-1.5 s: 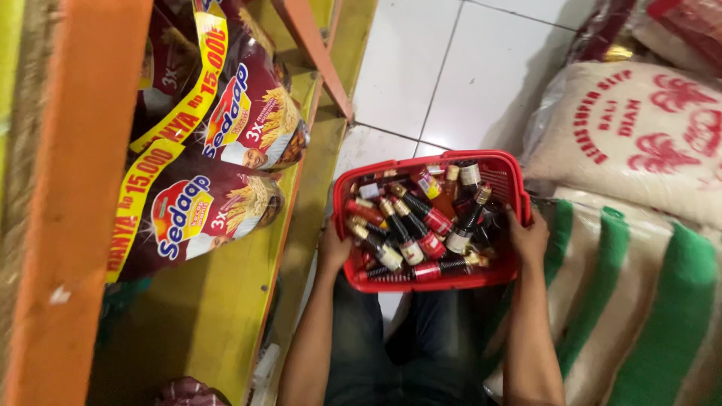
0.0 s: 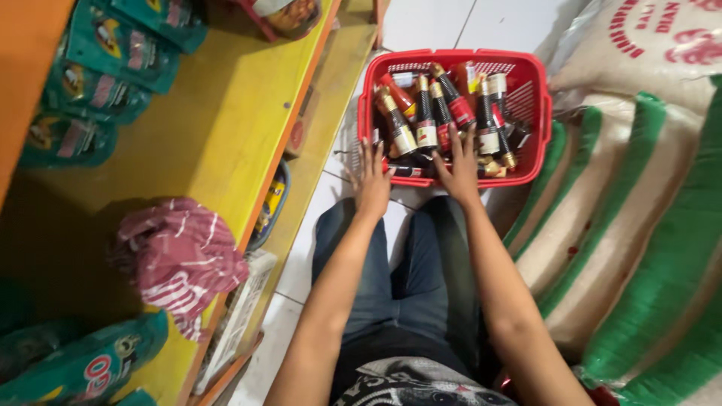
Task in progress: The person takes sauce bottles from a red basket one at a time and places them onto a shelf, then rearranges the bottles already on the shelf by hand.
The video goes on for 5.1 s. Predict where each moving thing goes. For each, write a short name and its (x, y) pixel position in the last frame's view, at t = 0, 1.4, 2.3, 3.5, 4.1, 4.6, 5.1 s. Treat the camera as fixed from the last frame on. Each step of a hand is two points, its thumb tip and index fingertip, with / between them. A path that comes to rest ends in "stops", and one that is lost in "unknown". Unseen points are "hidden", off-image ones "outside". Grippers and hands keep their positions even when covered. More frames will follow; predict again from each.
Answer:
red plastic basket: (453, 117) (463, 103) (468, 107) stops
red-capped ABC chili sauce bottle: (399, 97) (399, 97) (399, 97) (399, 97) (400, 84) (384, 125) (362, 133)
gold-capped brown sauce bottle with white label: (396, 122) (396, 122) (396, 122) (456, 67) (487, 61) stops
left hand: (394, 169)/(379, 143) (392, 148)/(390, 120) (406, 186)/(391, 157) (387, 105)/(384, 88) (394, 109)/(383, 90) (397, 136)/(384, 116) (379, 140)/(366, 122)
right hand: (434, 156)/(454, 125) (461, 116)/(496, 92) (462, 154)/(475, 137) (434, 107)/(462, 81) (399, 85)/(413, 59) (400, 83)/(396, 85) (426, 89)/(437, 75)

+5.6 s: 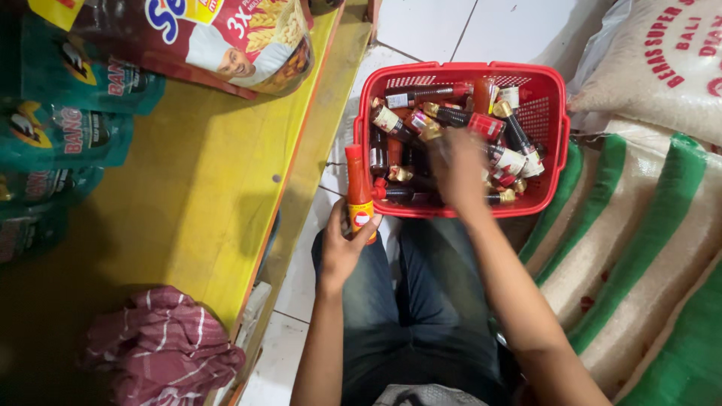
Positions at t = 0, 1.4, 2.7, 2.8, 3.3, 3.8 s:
red-capped ABC chili sauce bottle: (359, 194) (341, 250) outside outside outside outside
cream-capped chili sauce bottle with red label: hidden (419, 211) outside outside outside outside
left hand: (377, 218)/(362, 197) (356, 276)/(338, 243) outside outside outside outside
right hand: (435, 147)/(443, 135) (458, 201)/(463, 174) outside outside outside outside

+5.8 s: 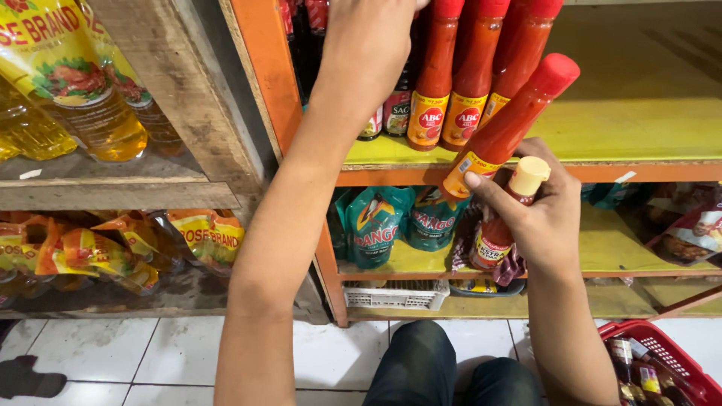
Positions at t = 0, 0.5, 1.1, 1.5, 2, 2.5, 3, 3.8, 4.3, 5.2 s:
red-capped ABC chili sauce bottle: (508, 129) (527, 138) (549, 143) (537, 145) (517, 122) (446, 103) (447, 90) (447, 87) (446, 91) (428, 108)
cream-capped chili sauce bottle with red label: (505, 217) (517, 221) (533, 226) (525, 225) (512, 210) (482, 174) (475, 172) (479, 174) (498, 185) (547, 189)
red-capped ABC chili sauce bottle: (433, 77) (437, 81) (438, 87) (445, 86) (444, 96) (444, 96) hidden hidden hidden hidden
right hand: (470, 179)/(486, 149) (487, 185)/(503, 159) (512, 184)/(524, 163) (500, 184)/(514, 166) (478, 171)/(495, 149) (439, 149)/(468, 109) (442, 148)/(464, 121) (446, 144)/(469, 126) (462, 141)/(484, 127) (510, 155)/(549, 122)

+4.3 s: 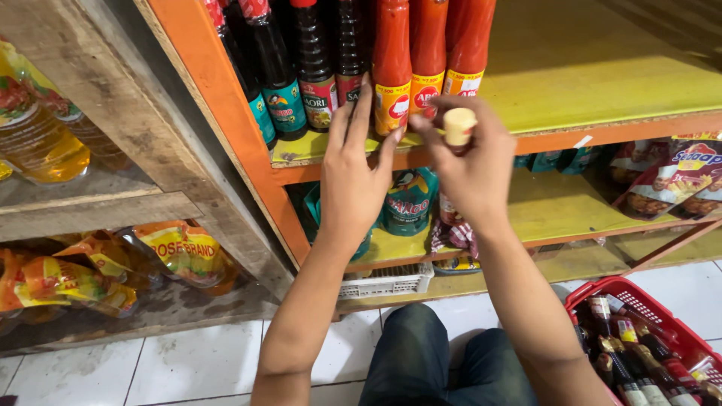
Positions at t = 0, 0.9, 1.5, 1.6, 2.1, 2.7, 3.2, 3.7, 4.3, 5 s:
red-capped ABC chili sauce bottle: (391, 68) (376, 87) (397, 97) (397, 97) hidden hidden hidden hidden hidden hidden
cream-capped chili sauce bottle with red label: (455, 160) (503, 159) (504, 180) (554, 207) (643, 357) (655, 366) (668, 370) (625, 368) (644, 366) (632, 343)
left hand: (399, 132)/(365, 73) (391, 124)/(353, 85) (445, 156)/(431, 122) (522, 187)/(528, 157) (597, 312)/(618, 284) (593, 324)/(611, 301) (579, 340)/(596, 320) (558, 353)/(572, 329) (553, 345)/(567, 323) (623, 351)/(633, 318)
right hand: (414, 119)/(435, 102) (464, 128)/(499, 91) (488, 151)/(530, 118) (526, 171)/(555, 139) (615, 304)/(647, 278) (622, 339)/(636, 334) (657, 358)/(686, 353) (638, 369)/(631, 372) (677, 383)/(659, 383) (664, 351)/(652, 348)

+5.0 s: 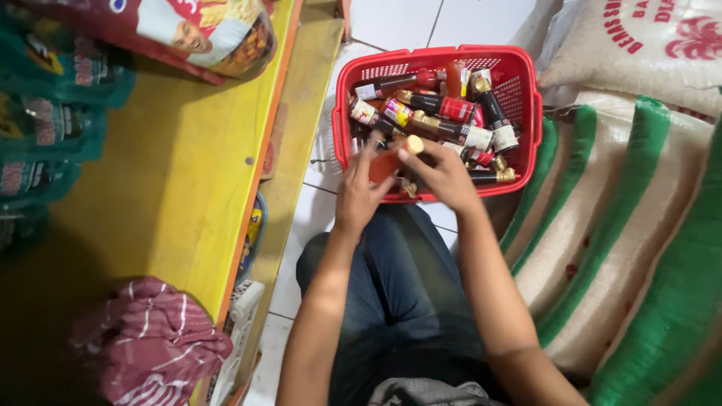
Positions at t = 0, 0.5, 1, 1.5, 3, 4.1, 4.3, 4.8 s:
cream-capped chili sauce bottle with red label: (388, 162) (359, 149) (358, 159) (372, 180) (350, 197) (322, 192) (304, 228) (240, 339)
cream-capped chili sauce bottle with yellow-purple label: (456, 79) (456, 79) (456, 79) (462, 67) (377, 198) (358, 224) (336, 272) outside
cream-capped chili sauce bottle with red label: hidden (425, 90) (425, 90) (425, 90) (420, 98) (425, 66) (427, 74) (350, 208)
gold-capped dark sauce bottle with red label: (440, 106) (442, 115) (510, 98) (492, 95) (492, 95) hidden hidden hidden
gold-capped brown sauce bottle with white label: (453, 130) (461, 141) (487, 144) (468, 150) hidden hidden hidden hidden
left hand: (392, 172)/(366, 136) (381, 159)/(364, 150) (384, 170)/(372, 165) (386, 185)/(377, 178) (380, 216)/(361, 190) (369, 229)/(349, 176) (355, 259)/(328, 207) (296, 360)/(265, 310)
right hand: (407, 146)/(402, 142) (419, 148)/(439, 102) (478, 102)/(542, 76) (446, 78)/(475, 41) (425, 116)/(418, 86) (432, 133)/(407, 90) (408, 166)/(384, 72) (346, 268)/(332, 201)

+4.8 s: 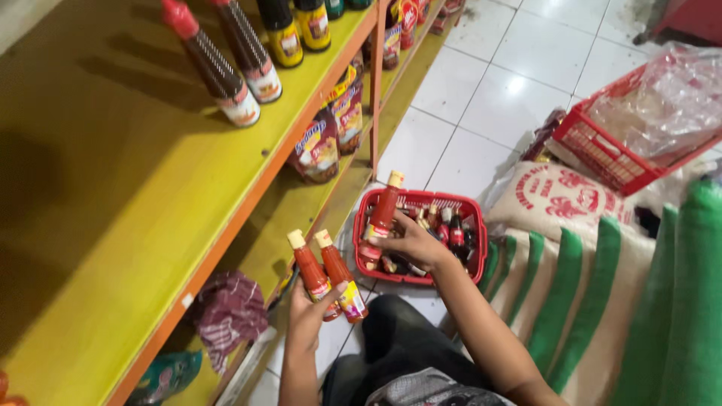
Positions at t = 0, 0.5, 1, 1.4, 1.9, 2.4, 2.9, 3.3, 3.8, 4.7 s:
cream-capped chili sauce bottle with red label: (312, 274) (225, 394) outside outside outside outside outside outside outside outside
cream-capped chili sauce bottle with yellow-purple label: (341, 276) (261, 381) outside outside outside outside outside outside outside outside
cream-capped chili sauce bottle with red label: (382, 217) (266, 290) outside outside outside outside outside hidden hidden hidden
left hand: (342, 287)/(326, 266) (268, 401)/(239, 374) outside outside outside outside outside outside outside outside
right hand: (377, 242)/(373, 215) (301, 277)/(289, 250) outside outside outside outside outside outside outside outside

